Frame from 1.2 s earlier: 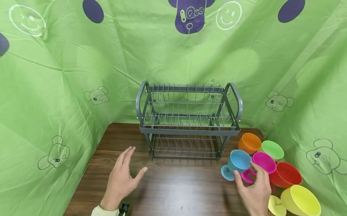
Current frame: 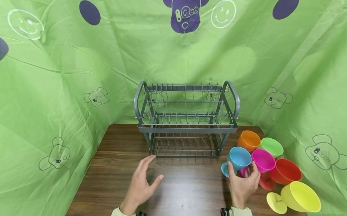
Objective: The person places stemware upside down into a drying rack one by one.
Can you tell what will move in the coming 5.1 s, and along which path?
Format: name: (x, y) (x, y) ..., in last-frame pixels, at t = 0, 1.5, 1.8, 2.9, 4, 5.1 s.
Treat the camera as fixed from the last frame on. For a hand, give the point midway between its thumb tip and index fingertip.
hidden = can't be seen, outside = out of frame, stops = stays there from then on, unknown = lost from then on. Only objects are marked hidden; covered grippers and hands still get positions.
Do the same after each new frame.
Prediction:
blue plastic goblet: (237, 160) (215, 165) (206, 169) (196, 176) (198, 169) (204, 170)
left hand: (158, 167) (168, 170) (176, 170) (191, 177) (185, 171) (187, 173)
right hand: (240, 163) (217, 169) (207, 173) (192, 183) (204, 174) (212, 170)

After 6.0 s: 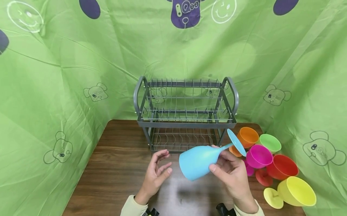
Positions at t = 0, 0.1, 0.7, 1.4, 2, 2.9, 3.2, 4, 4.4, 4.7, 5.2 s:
blue plastic goblet: (202, 160) (200, 159) (198, 133) (167, 93) (157, 86) (157, 88) (157, 90) stops
left hand: (167, 161) (162, 159) (145, 146) (147, 142) stops
right hand: (212, 159) (211, 157) (207, 132) (167, 87) (154, 80) (154, 82) (154, 86) (154, 86) (153, 82) (156, 83) (173, 88)

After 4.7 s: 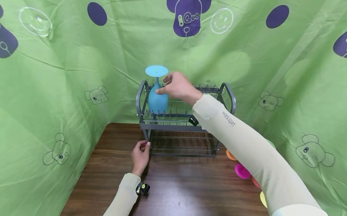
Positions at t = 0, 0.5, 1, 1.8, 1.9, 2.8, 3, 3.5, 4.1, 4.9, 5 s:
pink plastic goblet: (242, 171) (242, 171) (242, 171) (242, 171) (242, 171) (242, 171) (242, 171) (257, 154) stops
right hand: (159, 87) (175, 92) (211, 116) (255, 149) (256, 151) (262, 165) (263, 165) (257, 164) (255, 163) stops

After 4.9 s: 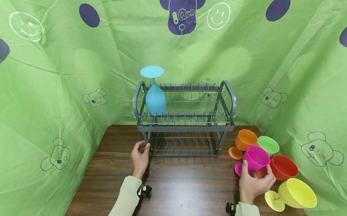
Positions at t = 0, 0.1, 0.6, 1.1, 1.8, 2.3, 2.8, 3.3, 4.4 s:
pink plastic goblet: (254, 160) (253, 160) (248, 160) (231, 157) (205, 160) (192, 168) (188, 173) (187, 174) (187, 164)
left hand: (146, 144) (146, 144) (145, 144) (144, 146) (163, 159) (176, 166) (182, 171) (183, 173) (173, 165)
right hand: (257, 163) (256, 164) (252, 165) (237, 162) (210, 163) (195, 171) (188, 175) (186, 176) (196, 168)

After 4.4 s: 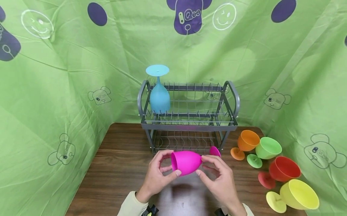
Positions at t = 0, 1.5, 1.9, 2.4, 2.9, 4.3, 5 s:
pink plastic goblet: (191, 162) (195, 162) (195, 161) (205, 151) (208, 137) (190, 90) (188, 94)
left hand: (176, 163) (176, 163) (174, 163) (161, 154) (147, 146) (149, 140) (149, 140)
right hand: (198, 166) (201, 163) (201, 161) (212, 150) (214, 136) (190, 83) (189, 90)

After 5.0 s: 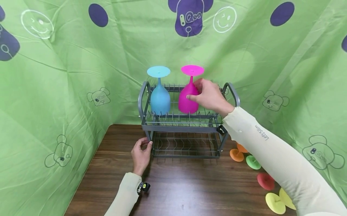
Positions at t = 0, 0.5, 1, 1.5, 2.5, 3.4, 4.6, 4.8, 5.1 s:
yellow plastic goblet: (285, 200) (285, 200) (285, 200) (285, 200) (285, 200) (285, 200) (289, 192) stops
right hand: (190, 91) (189, 92) (193, 91) (214, 88) (291, 143) (316, 185) unknown

